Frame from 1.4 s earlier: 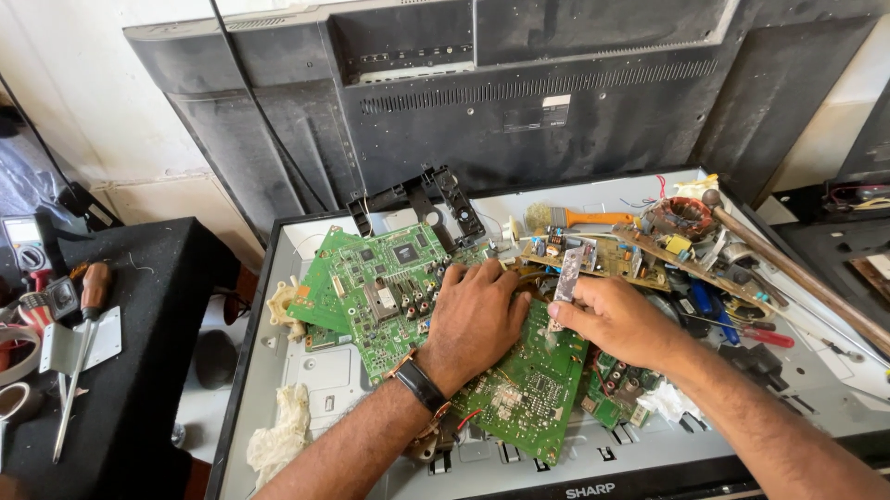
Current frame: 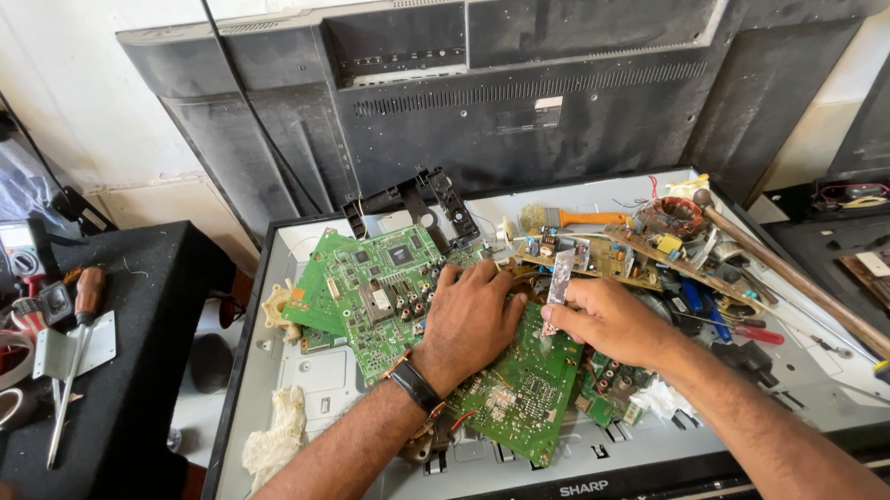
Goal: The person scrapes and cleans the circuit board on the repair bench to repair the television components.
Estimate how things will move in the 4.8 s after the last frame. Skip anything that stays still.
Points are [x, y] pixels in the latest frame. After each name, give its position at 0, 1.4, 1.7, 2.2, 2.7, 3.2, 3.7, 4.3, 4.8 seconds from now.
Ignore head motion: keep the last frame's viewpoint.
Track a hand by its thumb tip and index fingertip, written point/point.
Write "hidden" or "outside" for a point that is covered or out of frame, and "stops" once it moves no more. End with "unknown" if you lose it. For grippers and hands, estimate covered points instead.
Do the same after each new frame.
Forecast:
flat metal scraper blade: [558, 289] [559, 282] [557, 286] [558, 286] [558, 286] [560, 286] [560, 291] [555, 310] [535, 295]
left hand: [524, 298]/[507, 293] [522, 294]/[509, 289] [523, 295]/[508, 290] [524, 297]/[507, 291] [525, 296]/[507, 291] [525, 298]/[508, 292] [527, 296]/[509, 295] [561, 311]/[562, 305] [538, 288]/[533, 314]
right hand: [551, 309]/[569, 332] [553, 303]/[571, 327] [554, 306]/[572, 330] [551, 307]/[571, 330] [549, 306]/[573, 329] [549, 309]/[573, 334] [551, 312]/[585, 337] [539, 336]/[573, 352] [657, 352]/[668, 328]

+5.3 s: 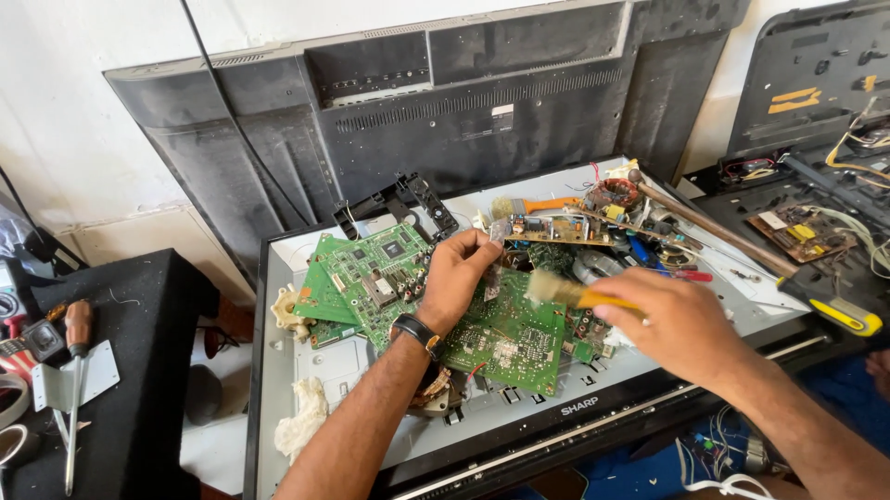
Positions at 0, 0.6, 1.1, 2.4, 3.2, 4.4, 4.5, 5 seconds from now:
flat metal scraper blade: [495, 260] [495, 261] [497, 259] [504, 259] [505, 259] [510, 255] [515, 245] [540, 248]
yellow-handled paintbrush: [584, 296] [561, 289] [572, 278] [573, 290] [570, 297] [687, 311] stops
left hand: [500, 244]/[494, 261] [500, 247]/[500, 260] [501, 249]/[502, 262] [507, 251]/[507, 268] [511, 252]/[510, 267] [519, 242]/[515, 255] [513, 238]/[515, 243] [499, 245]/[506, 238]
right hand: [602, 316]/[589, 289] [578, 299]/[567, 299] [588, 288]/[582, 290] [589, 301]/[583, 303] [583, 307]/[584, 306] [508, 279]/[515, 285] [515, 268]/[522, 277] [528, 266]/[536, 273]

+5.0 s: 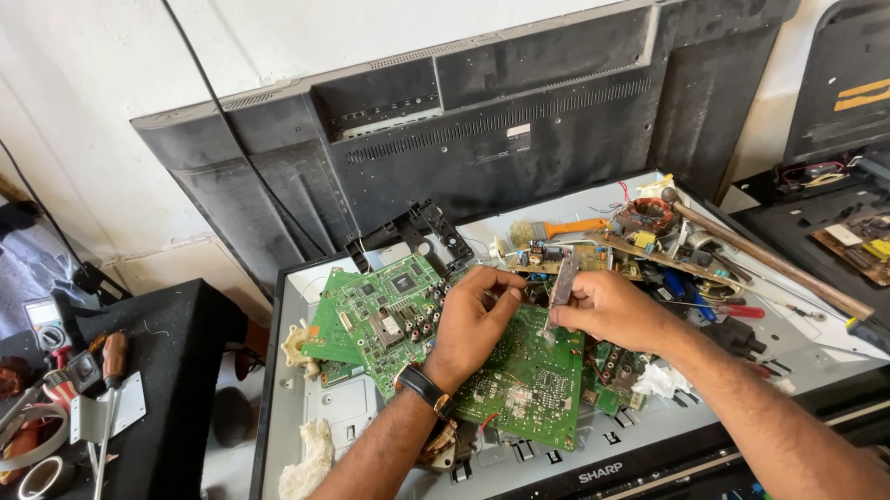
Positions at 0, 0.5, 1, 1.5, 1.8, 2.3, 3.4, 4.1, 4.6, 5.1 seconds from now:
left hand: [513, 290]/[521, 281] [524, 314]/[522, 307] stops
right hand: [547, 312]/[557, 319] [552, 308]/[568, 328] [550, 318]/[574, 341] [550, 320]/[574, 337] stops

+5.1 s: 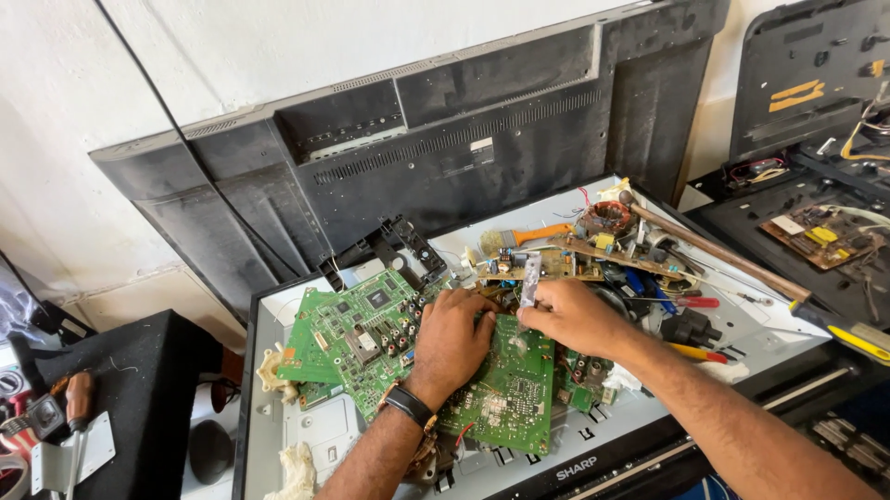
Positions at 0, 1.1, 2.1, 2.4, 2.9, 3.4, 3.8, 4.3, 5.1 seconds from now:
flat metal scraper blade: [528, 290] [527, 294] [528, 296] [528, 302] [519, 315] [489, 303] [481, 306] stops
yellow-handled paintbrush: [694, 353] [694, 353] [694, 353] [694, 353] [694, 353] [647, 346] [619, 342] [555, 350] [560, 338]
left hand: [491, 317]/[493, 317] [492, 317]/[495, 317] [492, 318]/[493, 319] [494, 318]/[494, 319] [520, 310]/[524, 305] [493, 289]/[506, 311] [487, 295]/[499, 308] [481, 298]/[490, 313] [484, 299]/[490, 319]
right hand: [525, 320]/[545, 334] [520, 323]/[544, 337] [520, 323]/[548, 341] [519, 325]/[551, 342] [510, 343]/[547, 348] [531, 326]/[530, 331] [636, 362]/[631, 331] [579, 362]/[560, 352] [580, 359]/[575, 348]

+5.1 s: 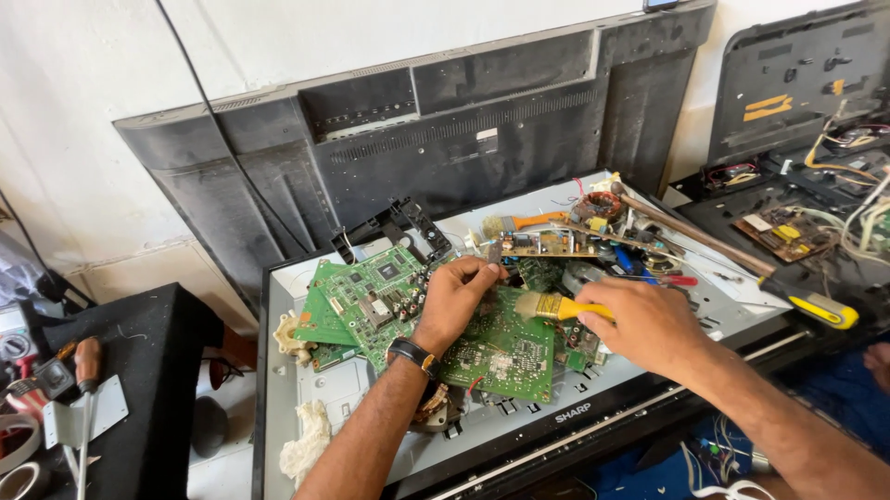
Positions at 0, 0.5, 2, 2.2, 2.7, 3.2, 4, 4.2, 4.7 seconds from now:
flat metal scraper blade: [492, 271] [491, 264] [494, 269] [503, 262] [526, 260] [522, 285] [519, 277] stops
yellow-handled paintbrush: [563, 307] [591, 277] [650, 271] stops
green circuit board with solder side up: [502, 347] [502, 347] [502, 347] [502, 347] [503, 352] [496, 329] [491, 322] stops
left hand: [497, 265]/[502, 284] [496, 267]/[508, 278] [482, 257]/[483, 241] [491, 272]/[495, 261] [571, 422]/[470, 338] [499, 415]/[460, 323] [537, 371]/[471, 284] [536, 370]/[470, 284] unknown
right hand: [584, 320]/[579, 311] [608, 292]/[613, 287] [495, 282]/[501, 289] [503, 269]/[506, 275] [522, 272]/[526, 275] [524, 299]/[528, 301] [518, 291]/[542, 312] stops

